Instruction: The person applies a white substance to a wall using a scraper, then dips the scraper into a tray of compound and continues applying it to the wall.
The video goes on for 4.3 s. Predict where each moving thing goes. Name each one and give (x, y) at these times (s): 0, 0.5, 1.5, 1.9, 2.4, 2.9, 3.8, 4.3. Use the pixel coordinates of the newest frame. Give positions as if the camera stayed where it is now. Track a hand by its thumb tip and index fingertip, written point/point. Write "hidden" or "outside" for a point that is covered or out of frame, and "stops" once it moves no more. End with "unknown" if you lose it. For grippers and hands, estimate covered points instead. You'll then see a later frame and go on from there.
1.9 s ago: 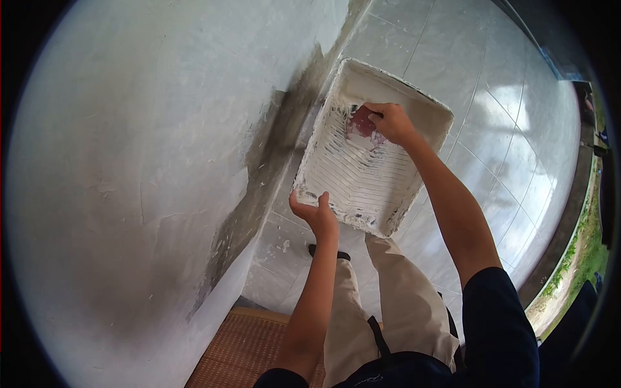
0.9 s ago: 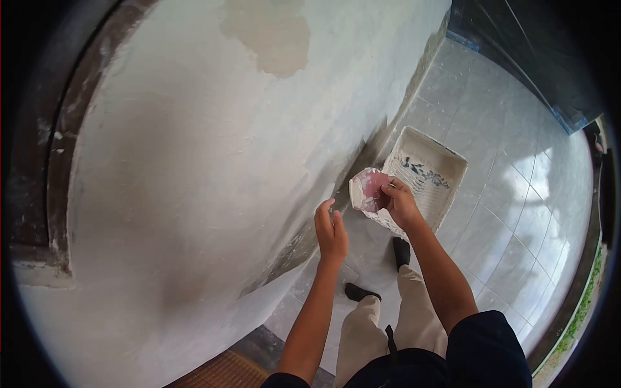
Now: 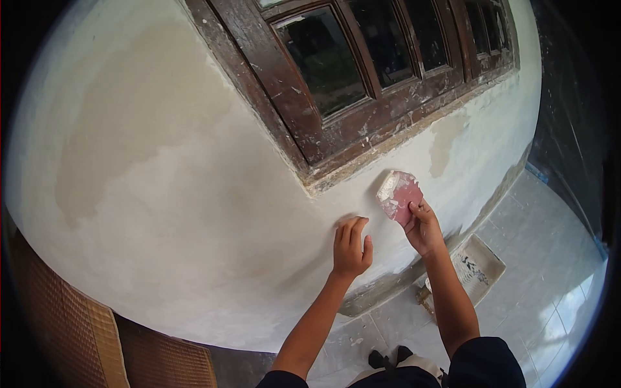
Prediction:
red plastic scraper: (400, 196) (352, 197) (152, 246) (86, 252) (93, 240) (105, 244) (70, 206) (80, 224)
left hand: (368, 236)/(365, 219) (322, 247)/(315, 228) (116, 260)/(101, 246) (78, 242)/(63, 238) (77, 244)/(64, 244) (78, 245)/(65, 241) (80, 241)/(65, 237) (81, 241)/(66, 238)
right hand: (411, 203)/(403, 188) (367, 204)/(357, 186) (159, 255)/(155, 237) (103, 262)/(88, 251) (106, 255)/(92, 249) (120, 263)/(104, 253) (67, 196)/(52, 181) (80, 215)/(63, 198)

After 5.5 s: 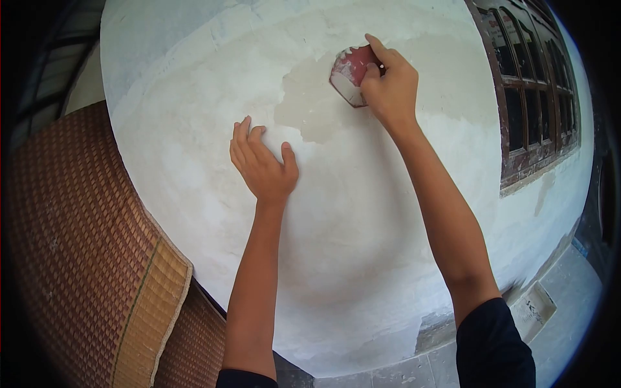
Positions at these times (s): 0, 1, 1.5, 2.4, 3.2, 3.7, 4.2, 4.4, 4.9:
red plastic scraper: (354, 76) (323, 109) (323, 100) (326, 97) (380, 104) (462, 165) (525, 218) (540, 234) (552, 263)
left hand: (283, 143)/(262, 124) (282, 143)/(262, 125) (282, 144)/(263, 125) (285, 143)/(263, 125) (287, 149)/(274, 132) (437, 206)/(432, 187) (506, 239)/(510, 221) (521, 249)/(523, 234) (537, 273)/(538, 265)
right hand: (372, 70)/(366, 39) (351, 97)/(336, 68) (340, 93)/(329, 61) (346, 88)/(329, 58) (401, 97)/(390, 66) (478, 160)/(475, 135) (535, 215)/(535, 199) (548, 232)/(549, 218) (560, 262)/(560, 257)

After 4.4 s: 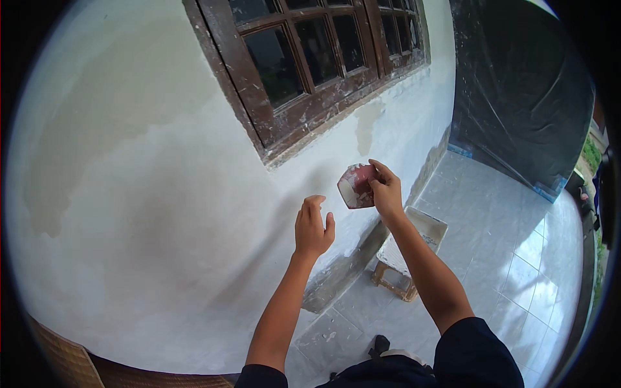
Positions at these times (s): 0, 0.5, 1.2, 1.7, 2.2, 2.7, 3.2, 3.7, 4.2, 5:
red plastic scraper: (358, 186) (404, 202) (425, 210) (429, 213) (423, 220) (421, 221) (421, 224) (417, 225) (409, 230) (405, 236)
left hand: (329, 216)/(324, 200) (380, 223)/(378, 213) (398, 227)/(394, 217) (407, 233)/(403, 224) (404, 244)/(398, 234) (390, 257)/(372, 252) unknown
right hand: (371, 181)/(369, 163) (416, 199)/(414, 193) (434, 209)/(432, 205) (435, 212)/(434, 208) (427, 221)/(425, 216) (426, 223)/(423, 218) (424, 222)/(422, 220) (421, 221)/(420, 219) (413, 226)/(412, 224) (408, 233)/(407, 229)

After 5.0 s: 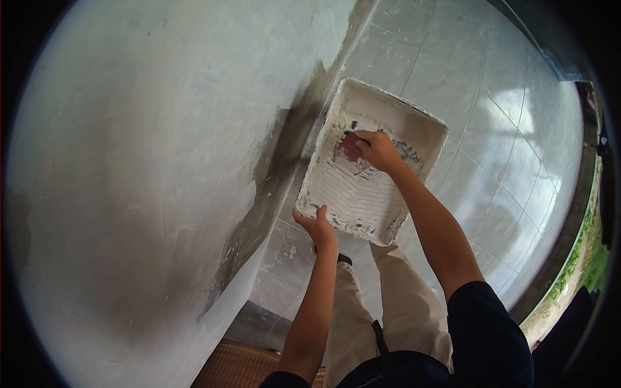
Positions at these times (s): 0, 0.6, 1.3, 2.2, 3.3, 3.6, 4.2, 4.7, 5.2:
red plastic scraper: (352, 150) (344, 171) (339, 190) (158, 303) hidden hidden hidden hidden hidden
left hand: (322, 206)/(295, 208) (325, 204)/(295, 207) (316, 212)/(292, 210) (164, 357)/(120, 351) unknown
right hand: (358, 144)/(353, 133) (352, 163)/(348, 153) (350, 182)/(348, 173) (181, 318)/(156, 294) unknown

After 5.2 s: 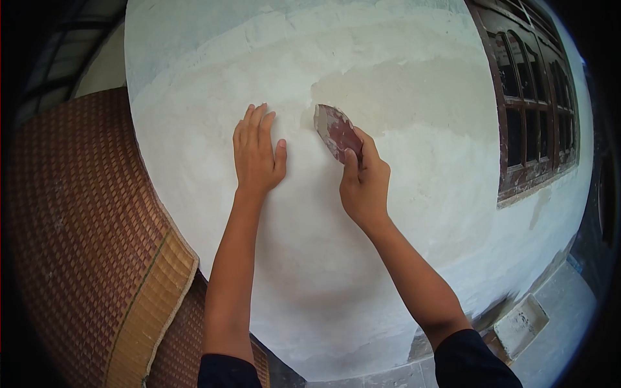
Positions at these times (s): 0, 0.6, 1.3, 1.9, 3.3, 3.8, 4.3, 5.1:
red plastic scraper: (337, 133) (285, 120) (283, 119) (321, 78) (314, 81) (308, 90) (311, 76) (319, 61)
left hand: (280, 141)/(272, 115) (244, 134)/(231, 114) (221, 137)/(206, 122) (263, 123)/(249, 94) (269, 127)/(248, 92) (284, 131)/(256, 89) (292, 136)/(255, 89) (289, 135)/(253, 89)
right hand: (350, 154)/(350, 130) (285, 138)/(277, 111) (270, 146)/(268, 124) (343, 71)/(338, 41) (324, 73)/(325, 47) (319, 71)/(298, 50) (330, 62)/(316, 38) (337, 53)/(333, 26)

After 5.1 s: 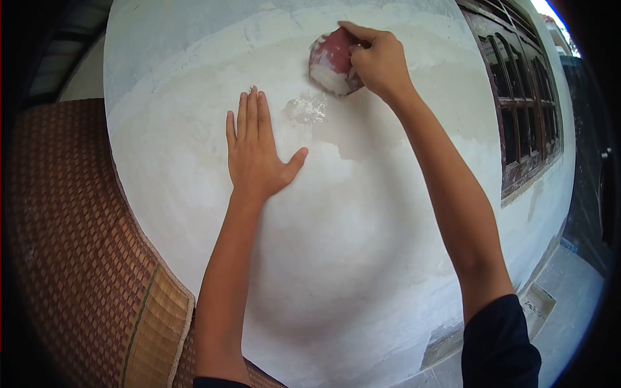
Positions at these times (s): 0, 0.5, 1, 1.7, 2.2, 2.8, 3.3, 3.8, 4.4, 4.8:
red plastic scraper: (336, 62) (340, 69) (332, 100) (343, 57) (327, 73) (355, 65) (338, 96) (346, 67) (344, 60) (312, 96)
right hand: (359, 53)/(350, 25) (355, 57)/(333, 37) (346, 79)/(320, 62) (356, 52)/(340, 31) (341, 64)/(325, 42) (371, 57)/(355, 34) (363, 72)/(345, 48) (374, 61)/(359, 35) (365, 56)/(349, 30) (338, 67)/(316, 44)

